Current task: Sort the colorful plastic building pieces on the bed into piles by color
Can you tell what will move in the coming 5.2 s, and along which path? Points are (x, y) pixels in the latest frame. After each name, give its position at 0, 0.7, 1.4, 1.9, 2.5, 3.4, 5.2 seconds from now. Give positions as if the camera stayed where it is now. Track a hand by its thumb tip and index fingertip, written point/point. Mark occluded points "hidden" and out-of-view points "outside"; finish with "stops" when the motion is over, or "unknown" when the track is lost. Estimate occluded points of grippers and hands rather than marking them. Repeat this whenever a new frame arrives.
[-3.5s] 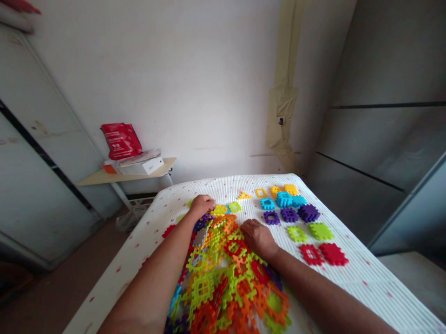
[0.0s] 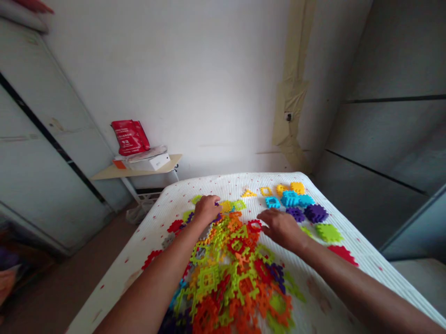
solid yellow square piece: (225, 206) (221, 206) (251, 239) (298, 183) (295, 188) stops
yellow four-pane window piece: hidden hidden (213, 209) (213, 209) (210, 210) (236, 208) (279, 187)
left hand: (219, 207)/(220, 202) (220, 202)/(222, 201) (240, 235)/(234, 211) (206, 215)/(206, 212) (205, 211)/(206, 204) (233, 205)/(230, 200) unknown
right hand: (266, 224)/(260, 221) (263, 232)/(260, 232) (258, 245)/(246, 223) (304, 189)/(296, 178) (298, 189)/(289, 177) (267, 207)/(260, 191) (282, 192)/(280, 183)

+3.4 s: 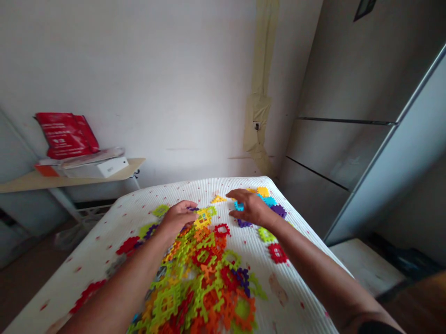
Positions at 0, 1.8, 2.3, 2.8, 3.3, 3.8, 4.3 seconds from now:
yellow four-pane window piece: (203, 216) (248, 191) (194, 199) (170, 244) (213, 199) (247, 190) (247, 191)
right hand: (233, 212)/(227, 197) (250, 196)/(248, 187) (199, 209)/(197, 189) (180, 261)/(176, 225) (214, 207)/(212, 195) (251, 195)/(246, 186) (249, 199)/(245, 190)

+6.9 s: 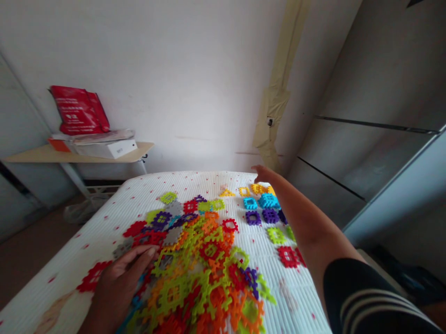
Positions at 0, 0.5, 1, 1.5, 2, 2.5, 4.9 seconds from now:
yellow four-pane window piece: hidden hidden outside outside outside (162, 301) (257, 189)
left hand: (154, 250)/(155, 249) (148, 253)/(149, 248) (80, 292)/(91, 280) (135, 233)/(144, 225) outside outside/(140, 325) unknown
right hand: (256, 179)/(250, 165) (279, 178)/(275, 172) (252, 274)/(242, 269) (252, 263)/(246, 259) (256, 260)/(249, 258) (256, 262)/(249, 260) (262, 180)/(258, 169)

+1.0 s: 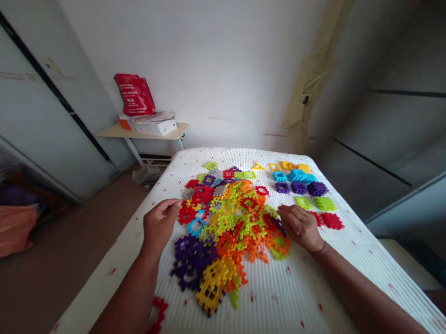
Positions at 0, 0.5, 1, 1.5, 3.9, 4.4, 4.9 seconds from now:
yellow four-pane window piece: (220, 271) (220, 271) (220, 274) (220, 223) (288, 164) stops
left hand: (181, 204)/(182, 201) (205, 177)/(206, 176) (213, 292)/(221, 276) (212, 229)/(215, 226) unknown
right hand: (284, 217)/(277, 213) (283, 213)/(278, 211) (286, 212)/(281, 210) (286, 212)/(280, 211) (294, 156)/(291, 145) (290, 209)/(284, 207) (288, 218)/(283, 217)

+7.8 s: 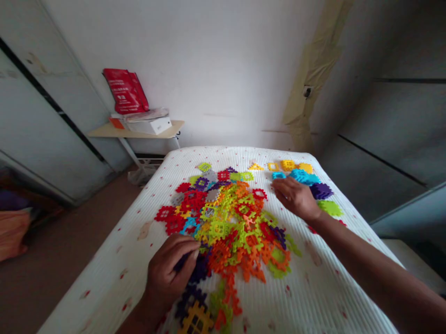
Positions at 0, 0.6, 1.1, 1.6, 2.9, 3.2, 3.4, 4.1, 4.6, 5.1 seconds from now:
yellow four-pane window piece: (197, 321) (201, 326) (196, 259) (259, 251) (288, 162) stops
left hand: (195, 254)/(202, 248) outside/(204, 305) (198, 265)/(196, 247) (238, 242)/(258, 249) (200, 228)/(205, 220) (200, 226)/(205, 220) (197, 226)/(203, 222) (210, 245)/(209, 229) (196, 237)/(204, 234) (208, 240)/(204, 240)
right hand: (278, 191)/(271, 186) (290, 240)/(282, 235) (290, 239)/(283, 235) (266, 276)/(255, 234) (291, 168)/(286, 159) (290, 167)/(284, 157) (287, 158)/(282, 149) (267, 250)/(257, 245) (272, 235)/(265, 232) (271, 233)/(266, 232)

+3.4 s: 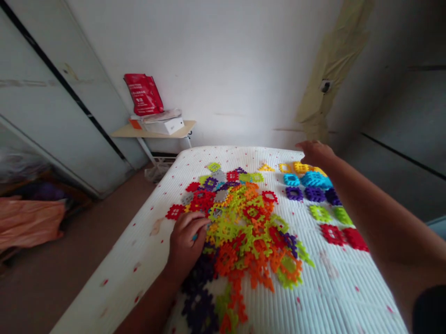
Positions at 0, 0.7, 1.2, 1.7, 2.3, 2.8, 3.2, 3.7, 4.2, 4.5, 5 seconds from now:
yellow open square frame piece: hidden (214, 236) (212, 239) (219, 242) (218, 234) (220, 237) (228, 219) (285, 164) (281, 165) (281, 165) (281, 169)
left hand: (205, 226)/(211, 222) (217, 246)/(217, 230) (204, 237)/(212, 234) (215, 240)/(211, 240) (213, 233)/(207, 239) (215, 233)/(210, 241) (211, 230)/(210, 229) (204, 225)/(203, 224) (201, 225)/(201, 225) (203, 226)/(204, 227) (215, 243)/(212, 227)
right hand: (301, 159)/(295, 149) (276, 257)/(266, 251) (282, 241)/(274, 237) (281, 239)/(275, 237) (281, 239)/(275, 237) (224, 255)/(220, 225) (230, 225)/(226, 205) (286, 169)/(283, 158) (284, 171)/(279, 162) (284, 171)/(279, 163) (264, 206)/(259, 201)

